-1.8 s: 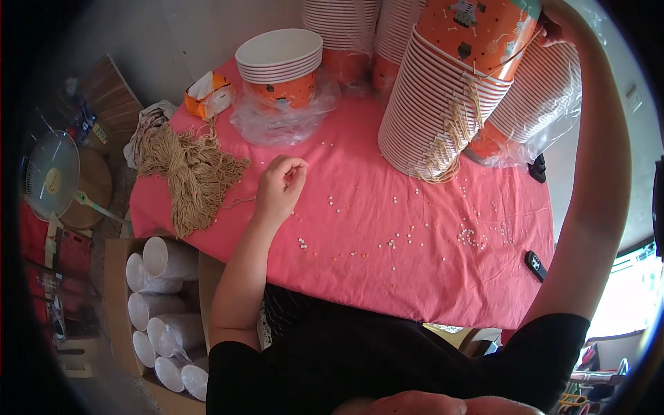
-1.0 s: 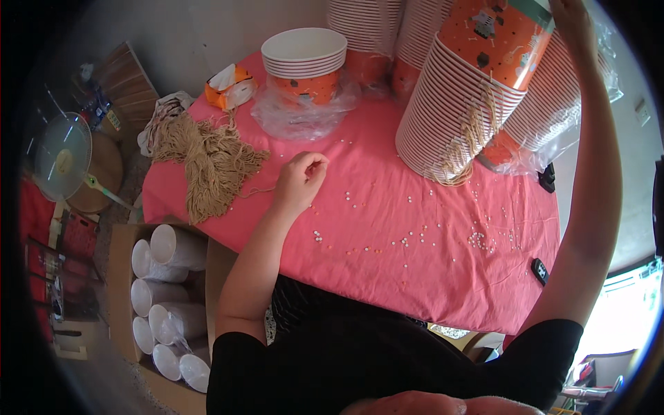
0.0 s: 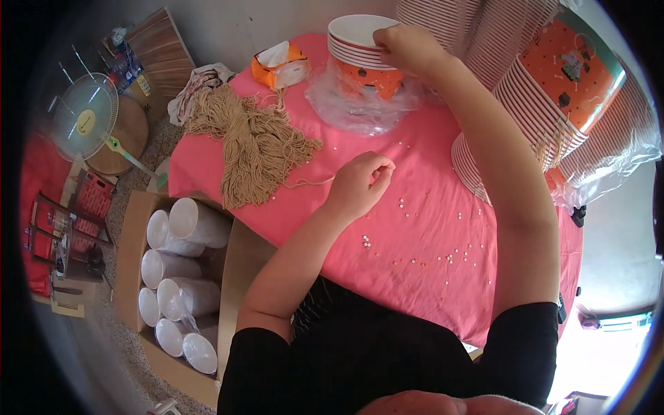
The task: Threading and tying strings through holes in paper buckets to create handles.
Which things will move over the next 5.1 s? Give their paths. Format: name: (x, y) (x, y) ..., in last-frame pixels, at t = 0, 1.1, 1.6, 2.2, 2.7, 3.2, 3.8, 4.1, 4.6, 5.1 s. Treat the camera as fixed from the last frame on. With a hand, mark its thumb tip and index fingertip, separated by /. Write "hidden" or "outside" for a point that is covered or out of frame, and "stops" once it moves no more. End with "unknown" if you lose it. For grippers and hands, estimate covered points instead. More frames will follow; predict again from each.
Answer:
orange Halloween paper bucket: (364, 39) (399, 155) (396, 158) (399, 153) (409, 163) (407, 158) (417, 163) stops
left hand: (389, 172)/(390, 168) (310, 123)/(352, 113) (351, 140)/(348, 110) (372, 159)/(341, 106) (354, 148)/(363, 125) (386, 176)/(355, 110) unknown
right hand: (386, 52)/(385, 46) (478, 104)/(468, 95) (461, 124)/(451, 109) (445, 152)/(441, 136) (470, 133)/(461, 121) (454, 169)/(443, 154) (452, 175)/(444, 164) (449, 180)/(446, 173) (453, 181)/(447, 168) (471, 155)/(464, 148)

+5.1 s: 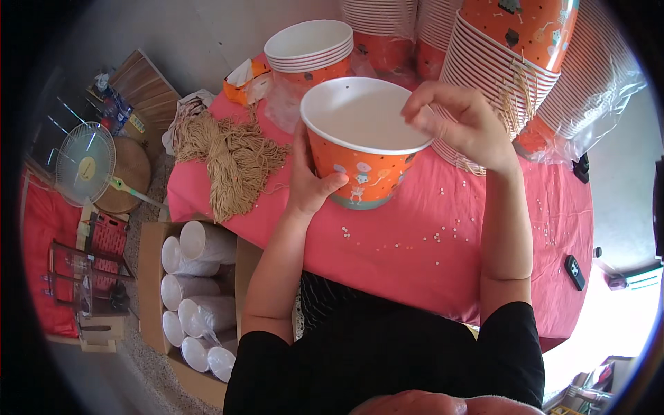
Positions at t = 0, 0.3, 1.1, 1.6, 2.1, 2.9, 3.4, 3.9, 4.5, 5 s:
orange Halloween paper bucket: (366, 142) (361, 135) (379, 153) (378, 160) stops
piece of tan twine: (278, 187) (284, 185) (299, 181) (301, 184) (329, 224) (370, 187) (313, 232) (351, 238) (356, 199) (357, 197)
left hand: (348, 179)/(311, 112) (314, 158)/(274, 110) (295, 183)/(290, 177) (296, 192)/(296, 189) (336, 227)/(329, 223) (279, 196)/(274, 190) (281, 207)/(279, 183) (337, 223)/(346, 213) (352, 205)/(346, 204) (354, 202)/(347, 203)
right hand: (416, 123)/(410, 118) (397, 161)/(391, 140) (372, 195)/(369, 167) (360, 191)/(363, 181) (355, 229)/(350, 219) (483, 197)/(487, 187) (425, 215)/(420, 204) (364, 227)/(357, 212) (380, 179)/(375, 171) (381, 176)/(376, 169)

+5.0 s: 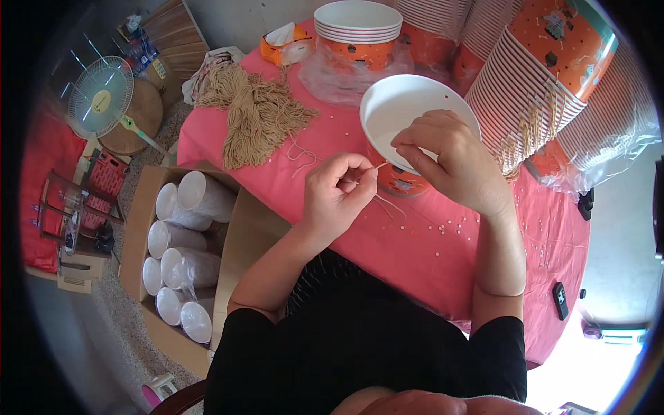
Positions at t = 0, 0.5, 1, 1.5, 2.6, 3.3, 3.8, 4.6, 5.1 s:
piece of tan twine: (378, 168) (381, 168) (384, 166) (388, 165) (413, 146) (436, 171) (383, 170) (399, 156) (402, 153)
left hand: (372, 173)/(366, 172) (373, 173)/(369, 171) (380, 172)/(372, 169) (382, 170)/(376, 166) (367, 191)/(363, 176) (331, 163)/(331, 161) (339, 173)/(341, 165) (337, 154)/(359, 140) (380, 158)/(388, 144)
right hand: (408, 151)/(405, 143) (408, 153)/(405, 147) (409, 154)/(403, 151) (407, 158)/(400, 154) (525, 94)/(510, 87) unknown

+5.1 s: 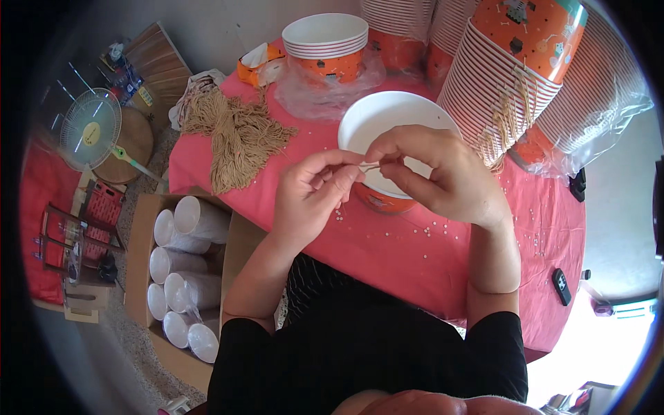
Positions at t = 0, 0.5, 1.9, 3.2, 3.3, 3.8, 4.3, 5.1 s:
piece of tan twine: (370, 165) (368, 148) (359, 147) (362, 155) (370, 150) (361, 170) (359, 171) (349, 172)
left hand: (351, 172)/(358, 157) (339, 157)/(345, 159) (331, 156)/(337, 161) (340, 161)/(345, 150) (344, 165)/(345, 150) (347, 169)/(354, 169) (355, 179)/(354, 172) (343, 168)/(343, 162)
right hand: (390, 170)/(377, 157) (383, 152)/(374, 134) (375, 171)/(373, 153) (387, 153)/(387, 149) (392, 148)/(393, 147) (376, 171)/(374, 161) (370, 175)/(370, 166) (355, 173)/(363, 163)

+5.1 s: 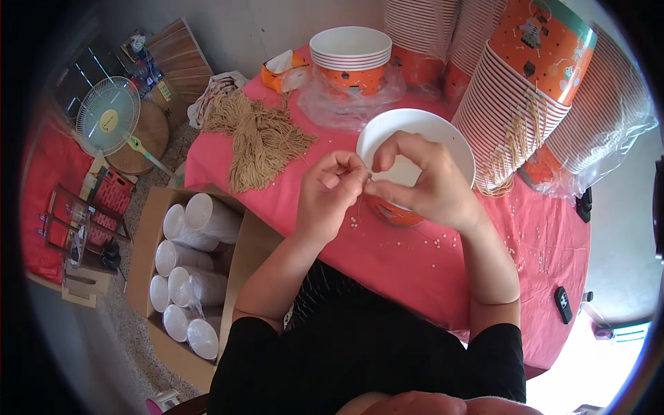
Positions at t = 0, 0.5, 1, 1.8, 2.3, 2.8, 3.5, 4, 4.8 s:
orange Halloween paper bucket: (411, 166) (411, 166) (411, 166) (411, 166) (411, 166) (411, 166) (423, 159) (422, 152) (420, 146)
piece of tan twine: (369, 178) (366, 173) (376, 162) (378, 168) (379, 172) (414, 147) (439, 133) (468, 111) (437, 126)
left hand: (364, 175)/(364, 169) (353, 166)/(358, 169) (358, 173)/(362, 173) (368, 182)/(370, 169) (371, 178)/(368, 172) (369, 184)/(368, 175) (363, 158)/(360, 148) (364, 115)/(364, 110) (361, 166)/(363, 157)
right hand: (376, 180)/(383, 171) (378, 178)/(372, 166) (394, 160)/(396, 152) (388, 196)/(384, 170) (401, 192)/(394, 167) (458, 124)/(461, 120) (481, 134)/(479, 121) (514, 128)/(513, 117) (487, 107)/(487, 99)

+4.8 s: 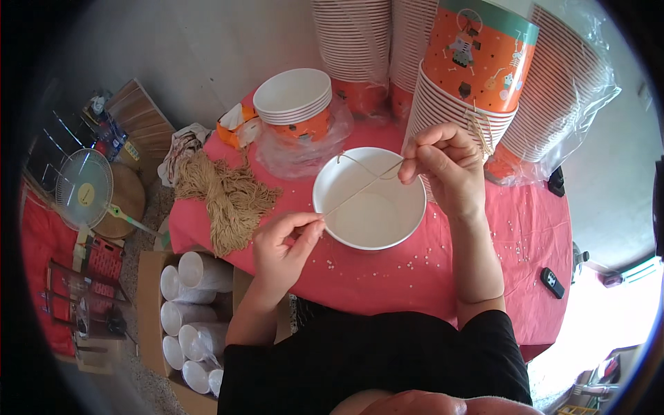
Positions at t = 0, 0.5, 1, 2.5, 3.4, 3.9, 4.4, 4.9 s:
orange Halloween paper bucket: (369, 199) (369, 199) (369, 199) (361, 173) (365, 172) (366, 177) (366, 180) (359, 182)
piece of tan twine: (379, 177) (347, 191) (358, 198) (352, 164) (366, 174) (377, 165) (376, 168) (359, 203)
left hand: (320, 226)/(321, 217) (349, 217)/(344, 213) (355, 219)/(352, 213) (328, 241)/(336, 234) (329, 216)/(331, 206) (349, 227)/(342, 219) (340, 224)/(334, 220) (294, 216)/(294, 208)
right hand: (424, 148)/(422, 142) (368, 213)/(352, 175) (371, 204)/(367, 200) (379, 230)/(384, 226) (376, 236)/(370, 226) (357, 224)/(356, 218) (359, 212)/(361, 206) (372, 201)/(368, 195)

